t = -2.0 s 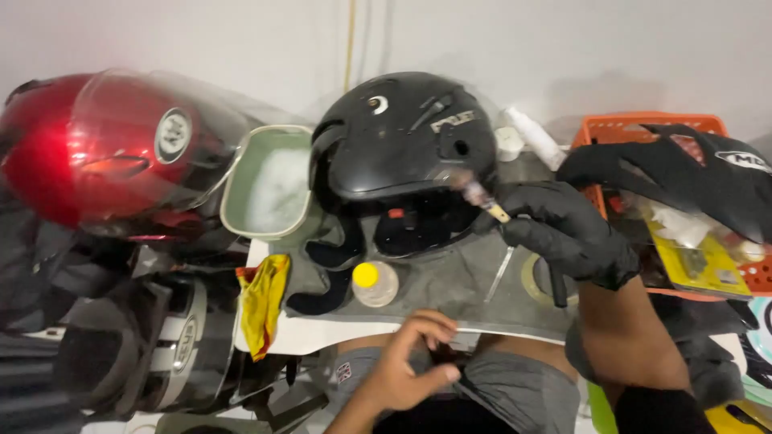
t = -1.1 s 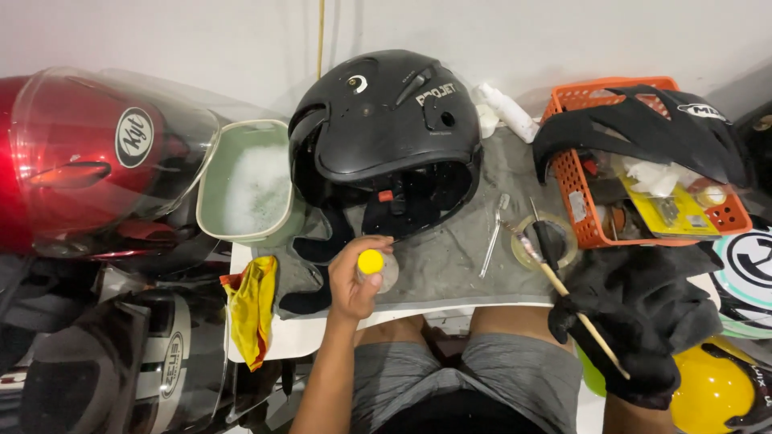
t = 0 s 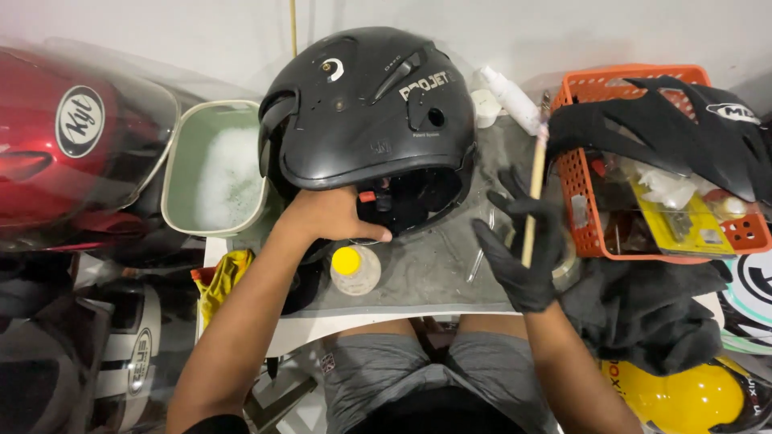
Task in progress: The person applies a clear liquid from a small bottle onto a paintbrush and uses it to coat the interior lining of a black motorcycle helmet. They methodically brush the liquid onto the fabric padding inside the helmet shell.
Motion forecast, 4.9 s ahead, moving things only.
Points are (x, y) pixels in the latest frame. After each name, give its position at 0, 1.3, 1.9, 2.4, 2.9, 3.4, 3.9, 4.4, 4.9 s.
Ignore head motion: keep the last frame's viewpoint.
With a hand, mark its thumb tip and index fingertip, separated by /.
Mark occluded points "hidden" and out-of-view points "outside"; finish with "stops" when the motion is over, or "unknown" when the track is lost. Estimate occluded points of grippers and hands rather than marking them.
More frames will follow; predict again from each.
wooden-handled paintbrush: (537, 181) (579, 287) (520, 301) (504, 306) (428, 310) (381, 303) (367, 285) (356, 278) (368, 270)
left hand: (396, 230)/(364, 198) (344, 289)/(351, 234) (352, 273)/(346, 253) (346, 246)/(347, 250) (350, 237)/(356, 241) (350, 235)/(355, 242) (351, 235)/(355, 242) (349, 233)/(352, 242) (357, 230)/(360, 238)
right hand: (466, 228)/(512, 211) (571, 292)/(547, 281) (566, 320)/(527, 311) (544, 323)/(504, 314) (432, 328)/(405, 305) (360, 321)/(364, 300) (350, 299)/(359, 294) (343, 281)/(361, 287) (364, 273)/(354, 272)

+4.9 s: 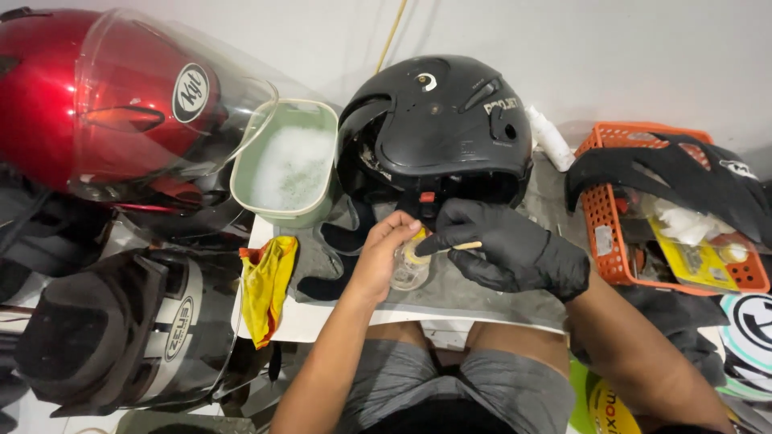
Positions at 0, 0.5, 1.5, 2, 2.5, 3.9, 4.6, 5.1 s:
wooden-handled paintbrush: (449, 248) (448, 247) (435, 248) (433, 250) (445, 249) (513, 243) (500, 237) (507, 232)
right hand: (446, 250)/(435, 250) (458, 246)/(454, 243) (430, 244)/(432, 245) (431, 250)/(430, 247) (454, 246)/(448, 244) (557, 240)/(564, 230) (528, 236)/(520, 238) (559, 229)/(537, 231)

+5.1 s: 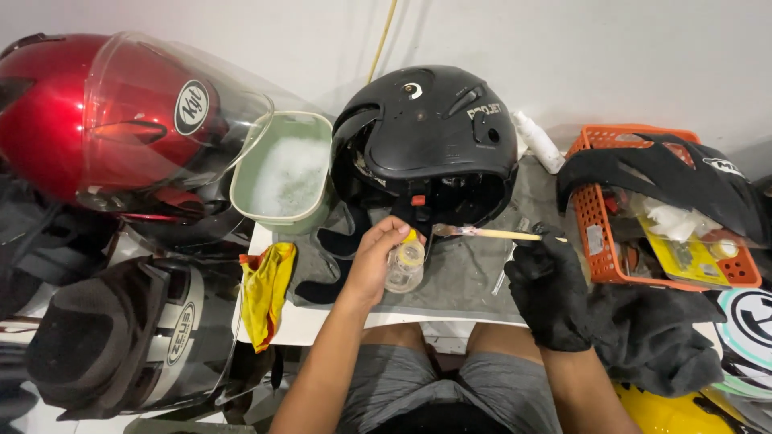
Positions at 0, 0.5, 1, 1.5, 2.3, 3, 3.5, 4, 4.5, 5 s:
wooden-handled paintbrush: (498, 234) (482, 241) (485, 250) (494, 243) (510, 243) (520, 255) (604, 271) (659, 275) (660, 274) (646, 279)
small clear bottle with yellow cap: (405, 265) (405, 265) (404, 265) (405, 264) (406, 266) (401, 265) (394, 269) (521, 264) (544, 182) (546, 167)
left hand: (409, 228)/(411, 237) (407, 225)/(409, 234) (412, 220)/(414, 230) (413, 220)/(415, 229) (427, 255)/(415, 234) (421, 254)/(407, 236) (420, 288)/(388, 244) (549, 284)/(533, 233) (572, 203)/(539, 150) (495, 291)/(492, 303)
right hand: (548, 230)/(527, 232) (523, 250)/(529, 249) (533, 255)/(538, 257) (542, 244)/(544, 238) (554, 250)/(554, 240) (558, 261)/(554, 253) (626, 284)/(620, 274) (682, 281)/(682, 271) (689, 280)/(687, 269) (668, 288)/(664, 276)

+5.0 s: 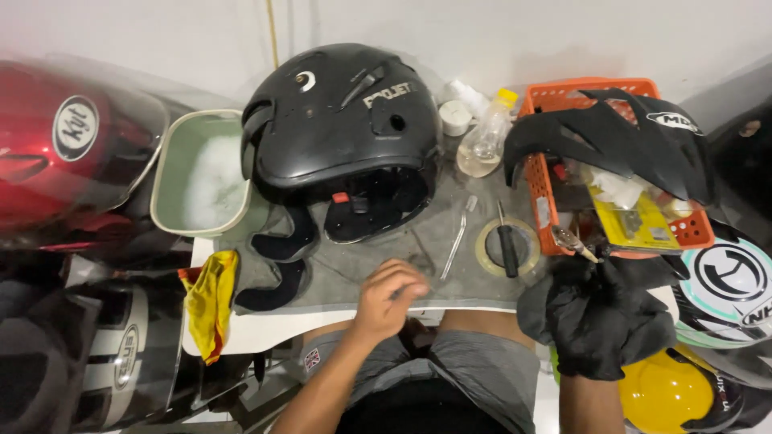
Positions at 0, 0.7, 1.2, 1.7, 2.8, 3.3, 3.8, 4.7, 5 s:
wooden-handled paintbrush: (584, 251) (539, 264) (498, 257) (461, 251) (365, 242) (365, 230) (371, 222) (363, 226) (352, 231)
left hand: (424, 282)/(423, 293) (353, 235)/(358, 216) (361, 231)/(358, 225) (356, 224)/(357, 220) (352, 220)/(357, 219) stops
right hand: (603, 260)/(602, 245) (559, 264)/(556, 256) (532, 259)/(530, 254) (512, 249)/(511, 245) (380, 250)/(367, 252) (378, 228)/(375, 236) (381, 217)/(383, 224) (372, 221)/(368, 220) (362, 228)/(358, 229)

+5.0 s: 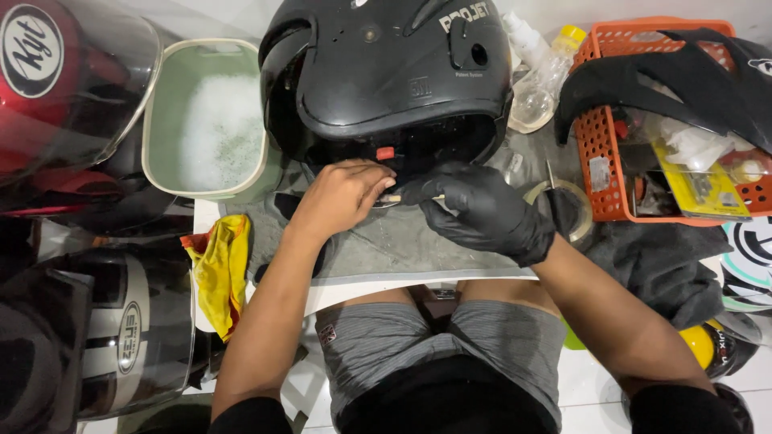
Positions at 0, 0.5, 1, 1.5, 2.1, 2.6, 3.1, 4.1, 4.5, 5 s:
wooden-handled paintbrush: (408, 198) (408, 196) (437, 193) (418, 196) (450, 190) (421, 200) (420, 199) (424, 203) (422, 198) (453, 186)
right hand: (418, 193)/(416, 194) (424, 201)/(423, 193) (450, 191)/(448, 196) (428, 199)/(430, 204) (473, 194)/(473, 204) (433, 203)/(432, 208) (429, 201)/(430, 202) (435, 201)/(437, 199) (436, 202)/(427, 202) (476, 187)/(466, 191)

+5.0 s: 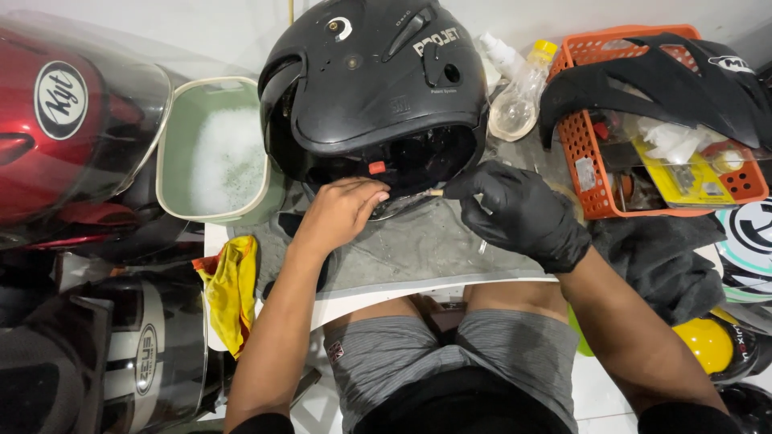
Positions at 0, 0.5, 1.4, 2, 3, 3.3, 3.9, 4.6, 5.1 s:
wooden-handled paintbrush: (442, 193) (418, 206) (450, 190) (403, 212) (403, 206) (428, 197) (444, 191) (509, 198) (554, 197)
left hand: (383, 193)/(387, 194) (384, 194)/(389, 192) (385, 194)/(388, 194) (385, 194)/(389, 192) (383, 192)/(388, 193) (385, 194)/(389, 194) (385, 193)/(388, 194) (386, 197)/(387, 192) (392, 212)/(392, 199)
right hand: (463, 193)/(454, 197) (432, 202)/(423, 199) (472, 186)/(465, 190) (409, 210)/(410, 210) (413, 209)/(415, 209) (446, 202)/(446, 202) (470, 188)/(459, 192) (550, 180)/(549, 186) (605, 183)/(610, 187)

